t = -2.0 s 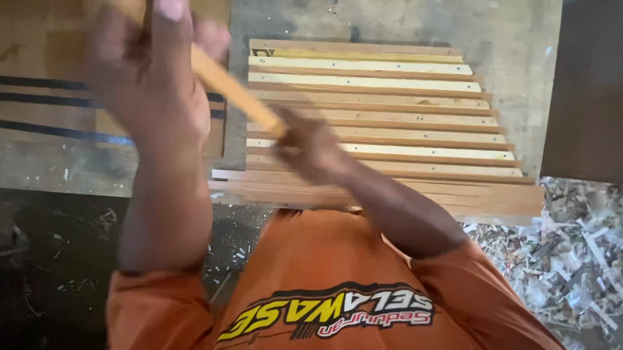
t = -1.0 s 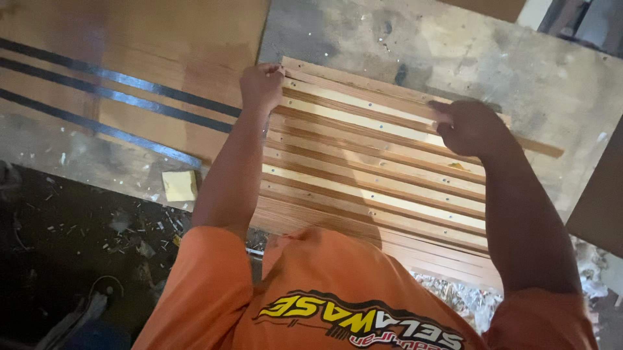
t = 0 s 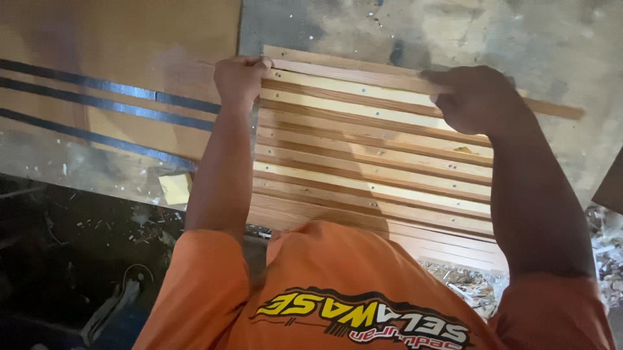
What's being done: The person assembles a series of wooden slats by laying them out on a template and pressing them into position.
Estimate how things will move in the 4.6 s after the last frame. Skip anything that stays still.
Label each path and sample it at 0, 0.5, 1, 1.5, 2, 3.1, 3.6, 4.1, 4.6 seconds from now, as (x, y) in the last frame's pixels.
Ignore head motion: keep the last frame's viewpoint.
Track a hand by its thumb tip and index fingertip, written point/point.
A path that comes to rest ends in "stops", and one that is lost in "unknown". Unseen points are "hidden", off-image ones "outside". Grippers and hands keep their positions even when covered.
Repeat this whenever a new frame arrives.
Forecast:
thin wood-grain strip with black back: (414, 85) (411, 89) (413, 87) (410, 85) (405, 88) (378, 157) (473, 162) (421, 222) (312, 191)
left hand: (268, 63)/(266, 62) (267, 65)/(265, 64) (271, 65)/(267, 65) (268, 64)/(267, 63) (265, 62)/(264, 62) (232, 136)/(241, 130) (218, 200)/(209, 178) (306, 251)/(305, 219) (198, 188)/(211, 174)
right hand: (440, 95)/(425, 73) (437, 101)/(424, 82) (435, 99)/(424, 78) (442, 91)/(440, 100) (438, 95)/(439, 101) (431, 170)/(431, 165) (439, 214)/(449, 200) (321, 232)/(331, 219) (283, 216)/(289, 182)

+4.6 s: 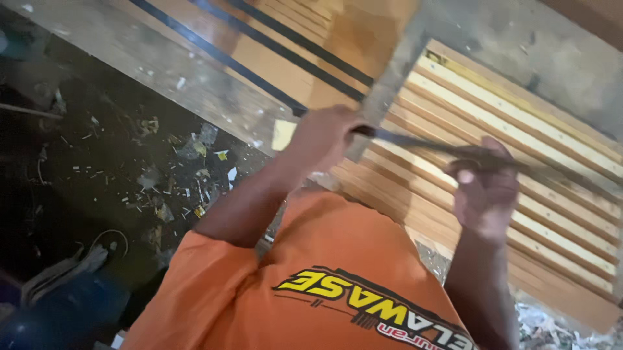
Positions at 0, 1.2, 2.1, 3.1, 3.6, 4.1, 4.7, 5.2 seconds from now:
thin wood-grain strip with black back: (496, 158) outside outside stops
bunch of wood-grain strips with grey backs: hidden hidden hidden (442, 218) (436, 211) (444, 215) (459, 227) (453, 233)
left hand: (355, 133)/(370, 126) outside (330, 32)/(335, 37) (321, 152)/(318, 145) (318, 142)/(314, 139) (321, 144)/(331, 137) (347, 170)/(334, 147) (344, 178)/(338, 146)
right hand: (456, 175)/(474, 145) (394, 167)/(401, 160) (409, 182)/(414, 175) (457, 245)/(472, 231) (443, 250)/(475, 230) (483, 244)/(494, 235) (463, 260)/(481, 238) (465, 257)/(478, 240)

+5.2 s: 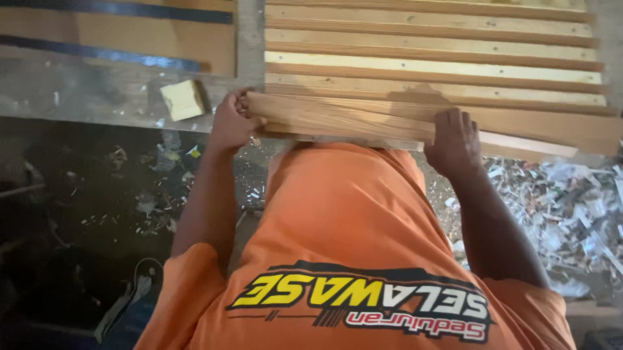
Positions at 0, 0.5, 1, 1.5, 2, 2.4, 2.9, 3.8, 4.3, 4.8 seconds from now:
bunch of wood-grain strips with grey backs: (404, 124) (375, 131) (377, 134) outside outside outside outside outside outside outside
left hand: (267, 119)/(248, 89) (253, 105)/(245, 106) (253, 108)/(247, 106) outside unknown
right hand: (431, 144)/(436, 119) (417, 142)/(411, 131) (416, 142)/(411, 137) (462, 88)/(479, 86) (408, 115)/(409, 114) (387, 113)/(390, 110) (366, 132)/(371, 125) (395, 123)/(381, 102) (418, 117)/(393, 83) (417, 95)/(402, 63)

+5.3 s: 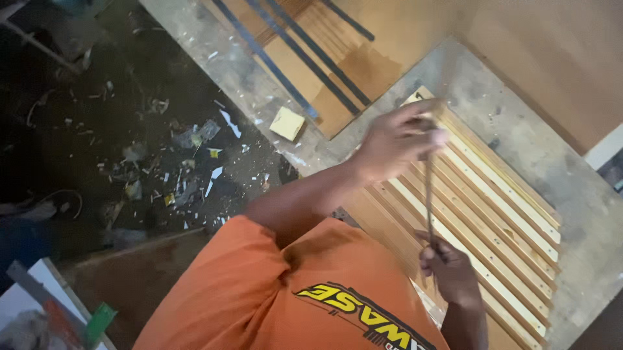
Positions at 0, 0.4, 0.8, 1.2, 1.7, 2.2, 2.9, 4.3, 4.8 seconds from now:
bunch of wood-grain strips with grey backs: (429, 175) (347, 188) (354, 153) (319, 144) (225, 23) (202, 22) (182, 54) stops
long light wood-grain strip: hidden hidden hidden hidden hidden hidden hidden outside (417, 202)
left hand: (440, 143)/(441, 107) (336, 154)/(328, 157) (361, 167)/(365, 151) (322, 145)/(324, 131) (218, 105)/(214, 87) (112, 131)/(113, 129) (72, 88)/(77, 97) outside (379, 118)/(360, 96)
right hand: (426, 254)/(417, 237) (408, 257)/(402, 256) (410, 238)/(403, 243) (373, 219)/(375, 201) (264, 107)/(279, 97) (226, 63)/(235, 55) outside (257, 164)/(259, 148) (437, 242)/(448, 229)

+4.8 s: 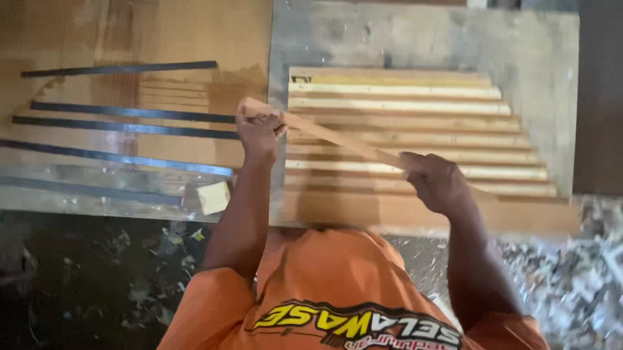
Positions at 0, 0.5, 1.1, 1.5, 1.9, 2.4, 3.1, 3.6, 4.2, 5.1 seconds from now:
thin wood-grain strip with black back: (121, 68) (121, 68) (121, 68) (121, 68) (121, 68) (121, 68) (121, 68) (139, 63) (91, 79) (87, 80)
long light wood-grain strip: (365, 150) (408, 86) (406, 86) (405, 87) (387, 101) (324, 125) (94, 190) (83, 186) (93, 194) (93, 194)
left hand: (275, 108)/(244, 102) (287, 82)/(287, 80) (284, 82)/(283, 80) (283, 82)/(284, 81) (267, 103)/(262, 84) (275, 180)/(273, 178) (91, 182)/(87, 190) (104, 182)/(87, 188) (101, 138)/(103, 140) (130, 107)/(135, 107)
right hand: (406, 171)/(406, 153) (449, 82)/(435, 78) (440, 79)/(430, 76) (442, 79)/(432, 84) (451, 102)/(445, 90) (338, 114)/(339, 91) (242, 130)/(247, 113) (233, 65)/(234, 52) (215, 105)/(219, 102) (212, 112)/(222, 102)

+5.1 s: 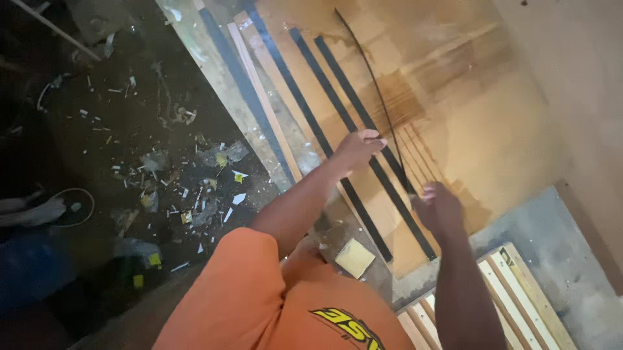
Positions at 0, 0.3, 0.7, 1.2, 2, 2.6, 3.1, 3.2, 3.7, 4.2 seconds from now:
thin wood-grain strip with black back: (380, 95) (381, 100) (378, 134) (425, 207) outside outside (567, 345) (562, 341) (557, 338) (560, 345)
left hand: (382, 147)/(374, 136) (393, 153)/(381, 140) (375, 124)/(381, 127) (408, 167)/(419, 127) (458, 240)/(464, 231) (472, 251)/(472, 229) (476, 230)/(476, 228) (467, 227)/(469, 225) (455, 226)/(459, 228) (445, 220)/(446, 226)
right hand: (413, 200)/(423, 197) (421, 198)/(423, 195) (429, 235)/(431, 230) (467, 320)/(473, 306) outside outside outside outside outside outside

